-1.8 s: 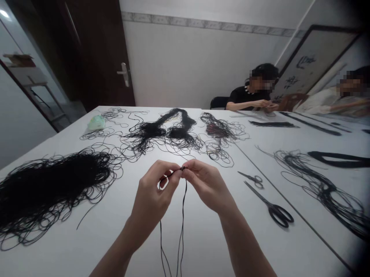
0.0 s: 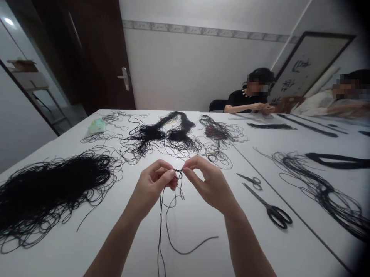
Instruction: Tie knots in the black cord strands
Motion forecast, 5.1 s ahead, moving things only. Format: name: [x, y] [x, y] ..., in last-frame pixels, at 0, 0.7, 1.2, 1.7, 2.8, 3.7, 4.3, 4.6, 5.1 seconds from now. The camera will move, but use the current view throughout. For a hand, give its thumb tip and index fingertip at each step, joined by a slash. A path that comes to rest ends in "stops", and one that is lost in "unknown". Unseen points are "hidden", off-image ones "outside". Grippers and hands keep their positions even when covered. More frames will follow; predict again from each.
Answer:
black knotted cord strands: [177, 185] [168, 190] [163, 193] [164, 194] [165, 195] [173, 204] [178, 210] [168, 195] [165, 199]
left hand: [175, 170]/[172, 176] [170, 164]/[167, 166] [170, 164]/[166, 169] [170, 166]/[168, 170] [175, 171]/[172, 176] [183, 183]/[180, 189] [190, 191]/[187, 197] [175, 169]/[176, 174] [172, 167]/[173, 172]
right hand: [183, 167]/[183, 171] [176, 175]/[178, 173] [177, 176]/[174, 177] [175, 179]/[170, 177] [187, 167]/[186, 173] [190, 164]/[190, 171] [198, 157]/[197, 159] [187, 173]/[189, 175] [173, 178]/[174, 184]

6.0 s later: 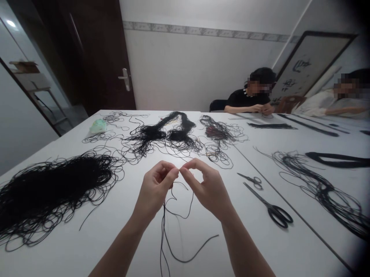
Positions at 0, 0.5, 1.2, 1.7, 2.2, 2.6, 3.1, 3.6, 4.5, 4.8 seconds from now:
black knotted cord strands: [169, 199] [167, 210] [182, 204] [180, 206] [178, 205] [178, 205] [179, 205] [185, 209] [175, 206] [175, 206]
left hand: [179, 168]/[176, 175] [184, 177]/[184, 183] [173, 168]/[181, 172] [182, 179]/[181, 189] [178, 172]/[176, 181] [177, 172]/[176, 180] [185, 180]/[184, 189] [188, 185]/[189, 196] [180, 177]/[182, 183] [179, 178]/[181, 185]
right hand: [182, 169]/[183, 174] [187, 170]/[188, 176] [188, 176]/[186, 177] [190, 179]/[189, 181] [187, 182]/[188, 176] [179, 184]/[176, 188] [190, 179]/[186, 177] [193, 180]/[192, 187] [181, 185]/[184, 199] [181, 188]/[186, 206]

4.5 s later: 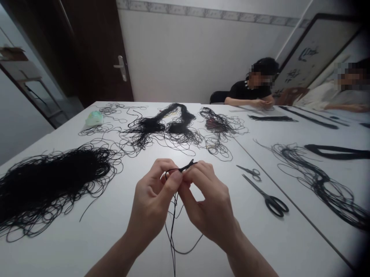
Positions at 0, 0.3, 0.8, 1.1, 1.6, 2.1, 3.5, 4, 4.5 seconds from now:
black knotted cord strands: [175, 200] [174, 200] [185, 197] [188, 201] [183, 202] [173, 204] [184, 208] [184, 208] [174, 202]
left hand: [180, 170]/[182, 176] [179, 170]/[182, 178] [182, 174]/[184, 182] [184, 186]/[186, 187] [181, 175]/[183, 186] [177, 173]/[180, 182] [184, 180]/[186, 188] [184, 179]/[188, 187] [178, 172]/[178, 181]
right hand: [181, 178]/[185, 192] [181, 181]/[186, 200] [193, 182]/[199, 173] [195, 177]/[194, 177] [194, 177]/[196, 171] [183, 185]/[186, 202] [191, 179]/[191, 181] [191, 177]/[191, 178] [180, 181]/[181, 194]

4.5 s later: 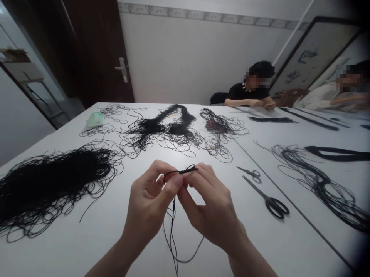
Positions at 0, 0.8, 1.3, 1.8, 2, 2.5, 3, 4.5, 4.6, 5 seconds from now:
black knotted cord strands: [174, 203] [172, 190] [184, 204] [186, 208] [186, 210] [177, 201] [173, 210] [154, 237] [147, 222] hidden
left hand: [178, 173]/[179, 182] [166, 164]/[166, 172] [179, 181]/[184, 181] [181, 179]/[181, 187] [180, 179]/[181, 188] [173, 170]/[177, 178] [170, 167]/[173, 175] [96, 154]/[105, 163] [69, 146]/[79, 156] unknown
right hand: [181, 182]/[182, 195] [179, 198]/[188, 212] [192, 177]/[189, 179] [190, 178]/[190, 180] [190, 178]/[192, 180] [181, 182]/[186, 188] [172, 192]/[181, 208] unknown

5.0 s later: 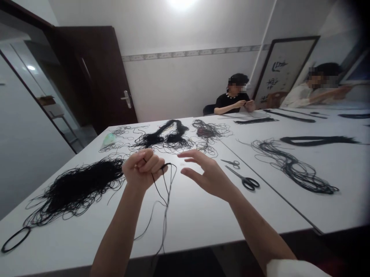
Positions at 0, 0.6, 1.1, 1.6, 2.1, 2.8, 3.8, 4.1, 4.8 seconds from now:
black knotted cord strands: [168, 192] [182, 169] [180, 167] [179, 174] [177, 175] [177, 176] [180, 178] [179, 178] [177, 179]
left hand: [143, 144]/[135, 164] [159, 158]/[153, 147] [175, 170]/[176, 173] [176, 176]/[177, 177] [172, 175]/[174, 176] [169, 178]/[173, 181] [172, 179]/[176, 182] [171, 180]/[176, 182] [168, 180]/[172, 185]
right hand: [182, 168]/[177, 156] [187, 155]/[185, 156] [184, 165]/[183, 166] [182, 172]/[181, 174] [182, 174]/[179, 175] [180, 174]/[181, 178] [183, 176]/[185, 181] [181, 177]/[184, 181] [181, 177]/[181, 181]

